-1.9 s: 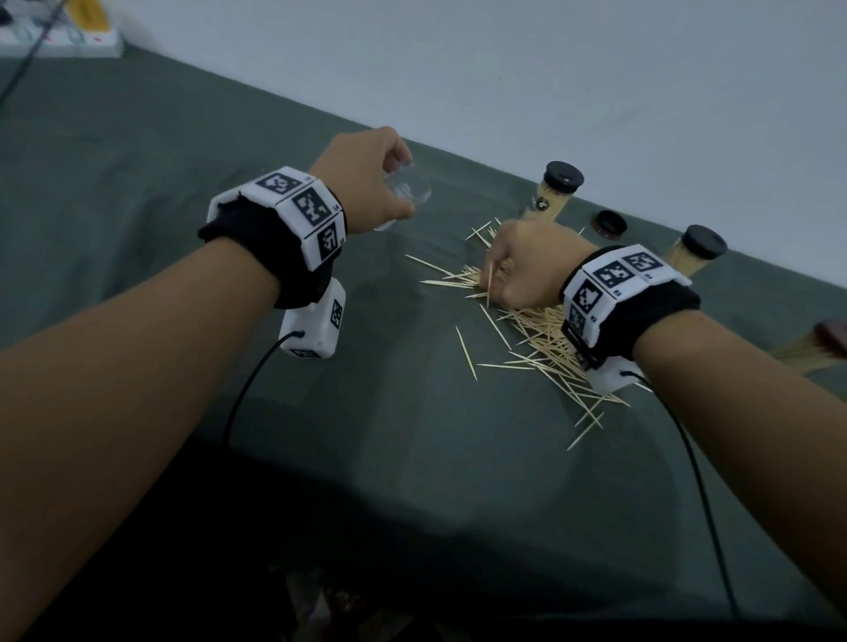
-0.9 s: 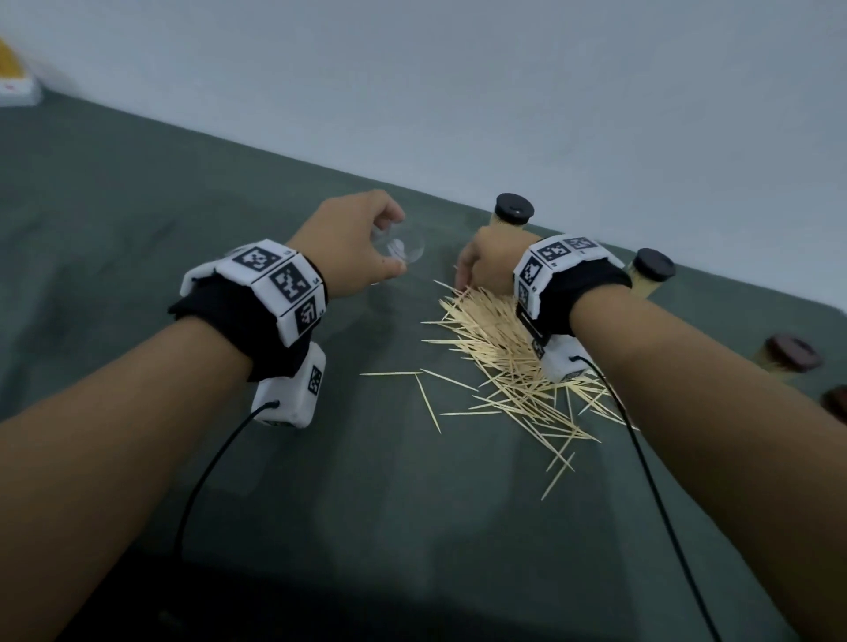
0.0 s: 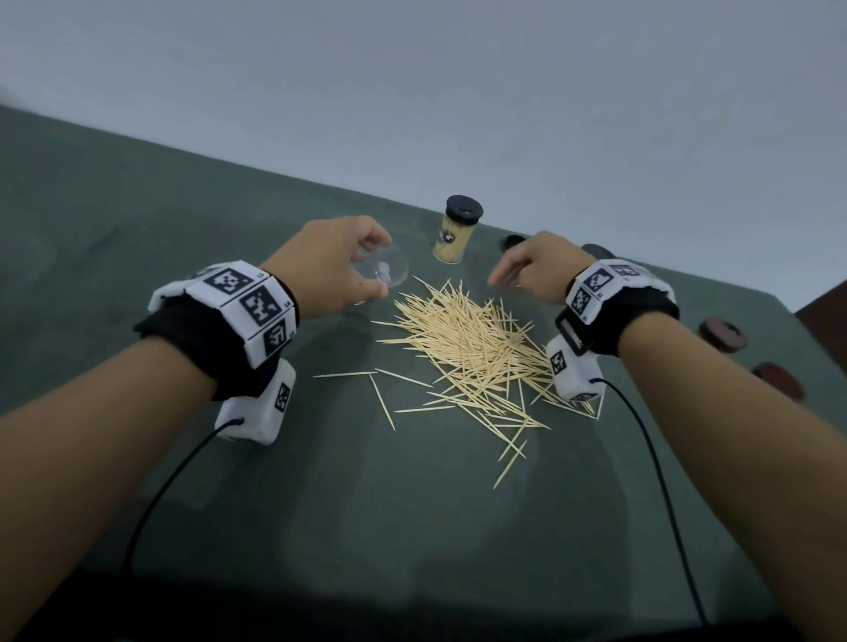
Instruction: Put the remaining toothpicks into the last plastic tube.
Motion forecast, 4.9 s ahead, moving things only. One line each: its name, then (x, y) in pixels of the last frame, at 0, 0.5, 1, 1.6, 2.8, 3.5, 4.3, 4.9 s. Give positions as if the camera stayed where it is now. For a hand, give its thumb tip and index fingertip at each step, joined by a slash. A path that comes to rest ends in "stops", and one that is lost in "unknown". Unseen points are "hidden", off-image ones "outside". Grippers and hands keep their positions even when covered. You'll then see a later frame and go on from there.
clear plastic tube: (383, 269) (401, 274) (401, 294) (388, 303) (386, 306) (418, 302) (421, 299) (430, 295)
pile of loose toothpicks: (472, 344) (470, 343) (469, 352) (454, 345) (451, 342) (470, 344) (469, 338) (474, 345)
left hand: (388, 288)/(387, 241) (407, 297)/(407, 246) (412, 323)/(413, 266) (393, 331)/(393, 274) (397, 328)/(394, 274) (427, 333)/(427, 280) (430, 324)/(437, 275) (441, 324)/(445, 273)
right hand: (528, 271)/(489, 286) (525, 305)/(519, 314) (505, 422)/(493, 401) (478, 369)/(478, 371) (453, 390)/(449, 393) (482, 371)/(484, 314) (483, 362)/(485, 319) (483, 365)/(489, 320)

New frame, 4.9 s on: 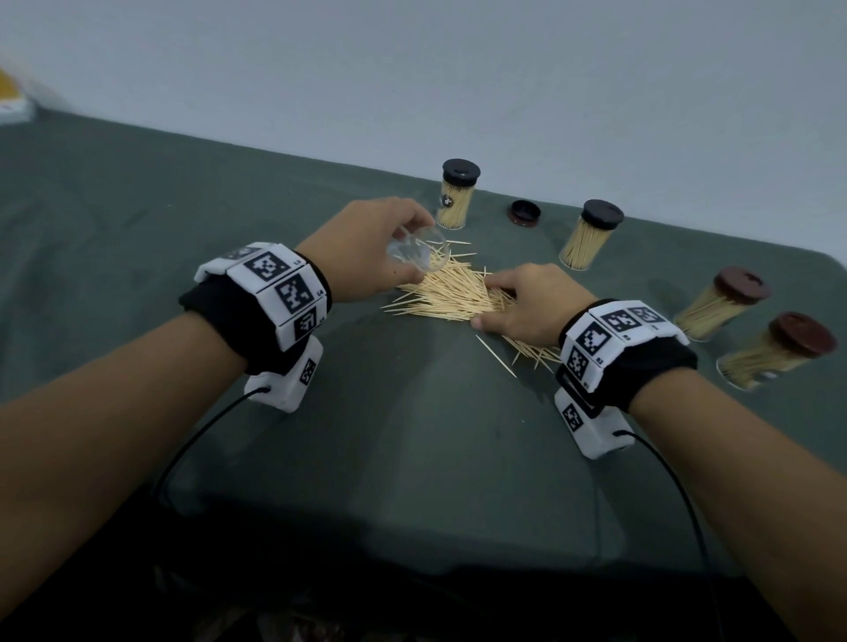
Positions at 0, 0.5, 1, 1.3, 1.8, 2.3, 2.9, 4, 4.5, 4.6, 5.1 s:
clear plastic tube: (416, 249) (416, 247) (410, 242) (405, 242) (400, 242) (416, 250) (413, 253) (418, 253) (418, 253) (419, 255) (395, 241)
pile of loose toothpicks: (453, 291) (450, 292) (464, 297) (468, 305) (468, 305) (468, 305) (468, 305) (468, 305) (468, 305) (468, 305) (451, 299)
small bunch of toothpicks: hidden hidden (477, 275) (484, 262) (473, 246) (454, 254) (454, 252) (436, 257) (429, 254) hidden hidden
left hand: (426, 276)/(430, 227) (426, 275)/(432, 229) (419, 268)/(428, 220) (414, 267)/(424, 221) (408, 267)/(418, 220) (430, 275)/(442, 225) (428, 278)/(438, 229) (438, 279)/(438, 240) (437, 278)/(437, 239) (441, 279)/(437, 237) (414, 259)/(406, 223)
right hand: (474, 319)/(484, 278) (484, 303)/(464, 280) (493, 291)/(481, 277) (499, 272)/(486, 262) (485, 253)/(473, 241) (448, 262)/(444, 245) (449, 263)/(444, 252) (452, 258)/(444, 250) (452, 254)/(449, 242) (447, 260)/(445, 239) (455, 330)/(466, 248)

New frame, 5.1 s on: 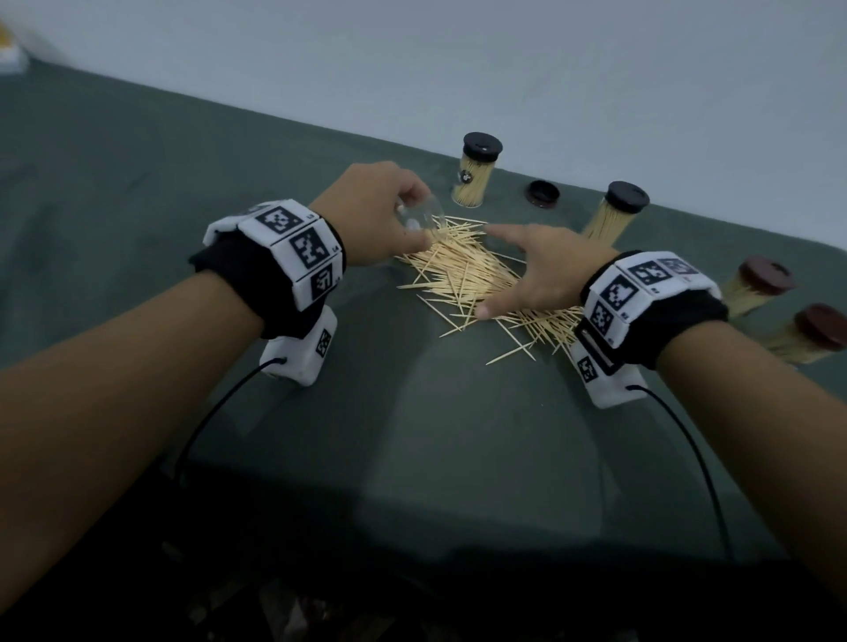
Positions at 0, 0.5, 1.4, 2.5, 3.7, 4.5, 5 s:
clear plastic tube: (416, 214) (418, 218) (425, 217) (429, 217) (433, 225) (440, 227) (442, 230)
pile of loose toothpicks: (476, 277) (458, 265) (494, 283) stops
small bunch of toothpicks: hidden hidden (508, 250) (500, 205) (478, 221) (467, 230) (461, 235)
left hand: (435, 234)/(426, 197) (436, 237)/(428, 195) (442, 243)/(435, 201) (449, 244)/(442, 201) (446, 253)/(460, 205) (467, 260)/(465, 216) (470, 262)/(471, 220)
right hand: (475, 310)/(486, 226) (470, 271)/(472, 252) (522, 258)/(513, 248) (507, 211)/(498, 199) (484, 217)/(476, 201) (475, 239)/(471, 219) (472, 244)/(466, 228)

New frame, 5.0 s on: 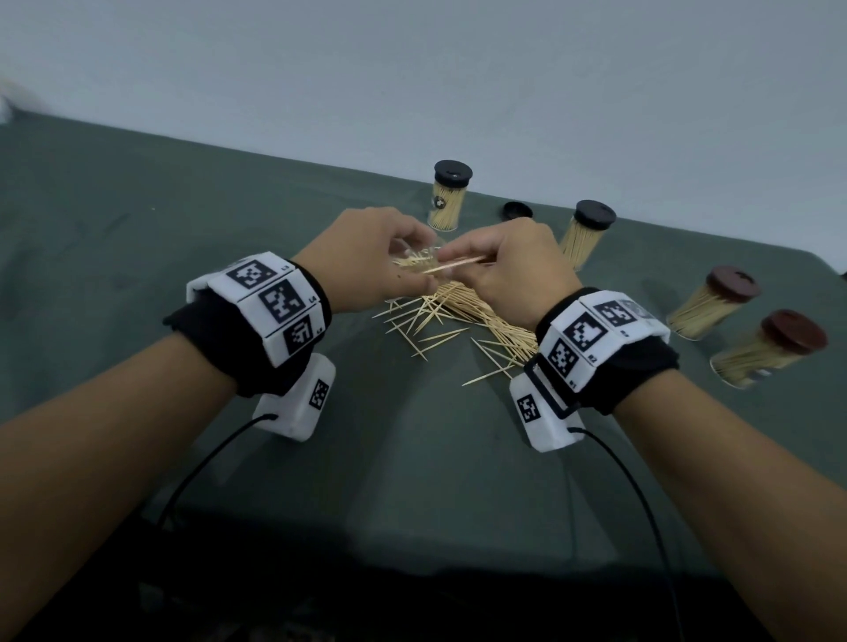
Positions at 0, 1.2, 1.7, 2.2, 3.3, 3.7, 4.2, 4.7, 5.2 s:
clear plastic tube: (413, 257) (407, 253) (382, 234) (375, 233) (383, 242) (386, 247) (383, 250) (376, 254) (403, 261)
pile of loose toothpicks: (467, 315) (467, 315) (467, 315) (424, 290) (434, 301) (458, 315) (467, 326) stops
small bunch of toothpicks: hidden hidden hidden hidden (427, 284) (444, 289) (460, 277) (443, 274) (438, 272)
left hand: (441, 286)/(441, 246) (431, 279)/(427, 240) (411, 258)/(404, 220) (394, 249)/(387, 213) (404, 268)/(399, 230) (402, 270)/(400, 233) (397, 272)/(400, 225) (387, 275)/(397, 229) (417, 287)/(425, 236)
right hand: (443, 268)/(436, 254) (452, 259)/(440, 250) (458, 221)/(444, 216) (420, 316)/(433, 258) (452, 296)/(441, 286) (474, 297)/(467, 288) (489, 284)/(474, 274) (469, 278)/(457, 268) (449, 287)/(462, 302)

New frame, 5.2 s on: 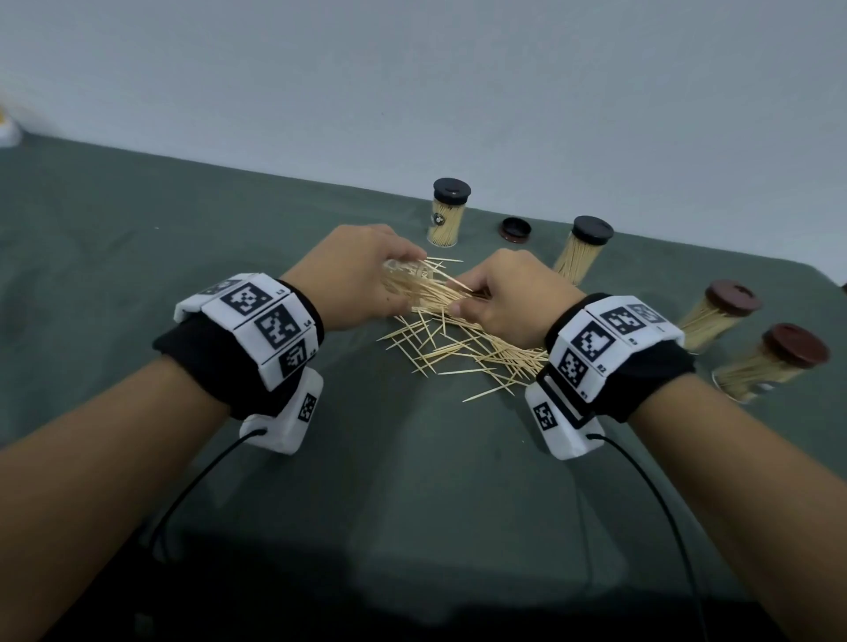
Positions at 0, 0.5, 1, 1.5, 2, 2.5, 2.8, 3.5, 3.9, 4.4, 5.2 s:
small bunch of toothpicks: (438, 289) (433, 286) (434, 283) (439, 277) (447, 264) (440, 269) (436, 268) (422, 271) (425, 260) (442, 265) (424, 260)
left hand: (417, 303)/(424, 253) (421, 310)/(428, 262) (425, 307)/(429, 258) (425, 302)/(427, 254) (422, 305)/(420, 259) (431, 298)/(424, 256) (428, 294)/(419, 254) (430, 295)/(422, 257) (429, 280)/(416, 244) (446, 295)/(437, 260) (433, 272)/(423, 245)
right hand: (449, 303)/(461, 318) (440, 293)/(430, 297) (439, 292)/(423, 279) (431, 288)/(438, 278) (436, 274)/(438, 259) (440, 275)/(433, 253) (441, 270)/(439, 249) (440, 267)/(435, 258) (434, 269)/(431, 239) (444, 269)/(448, 246) (451, 244)/(431, 234)

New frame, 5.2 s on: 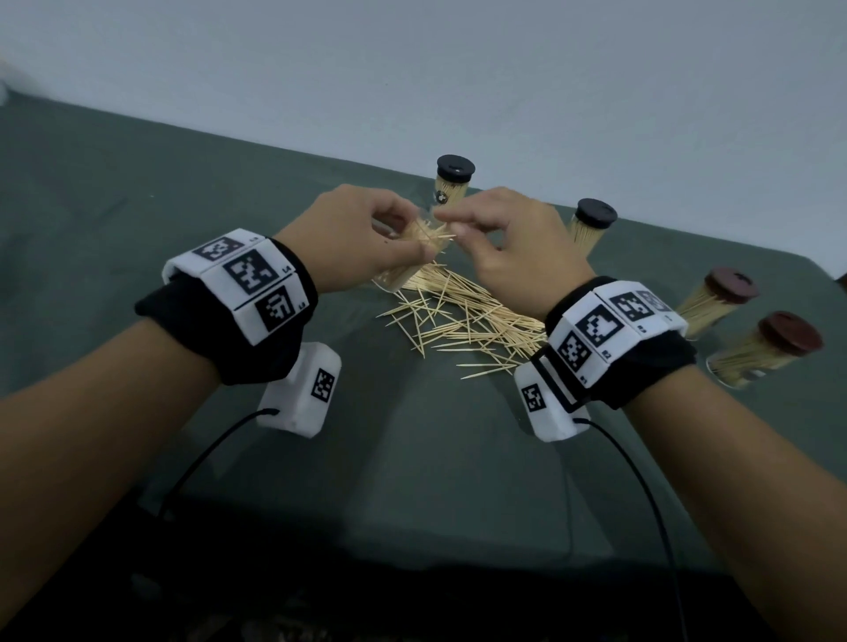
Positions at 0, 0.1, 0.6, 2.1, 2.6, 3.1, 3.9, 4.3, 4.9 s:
clear plastic tube: (408, 250) (406, 248) (424, 254) (428, 237) (420, 232) (368, 206) (372, 212) (395, 231) (407, 251)
pile of loose toothpicks: (466, 315) (466, 315) (466, 315) (466, 315) (466, 315) (466, 315) (408, 309) (464, 331) (454, 336)
small bunch of toothpicks: (427, 236) (423, 233) (433, 247) (439, 243) (436, 241) (375, 211) (379, 216) (404, 239) (415, 259)
left hand: (436, 248)/(426, 220) (437, 245)/(424, 219) (447, 267)/(437, 232) (435, 264)/(436, 209) (435, 263)/(441, 205) (378, 232)/(367, 184) (379, 234)/(368, 186) (400, 258)/(397, 207) (411, 279)/(410, 227)
right hand: (455, 220)/(436, 209) (444, 223)/(434, 218) (459, 230)/(442, 222) (479, 257)/(433, 231) (460, 271)/(410, 228) (427, 205)/(408, 202) (412, 297)/(416, 285) (479, 296)/(492, 261) (484, 353)/(486, 294)

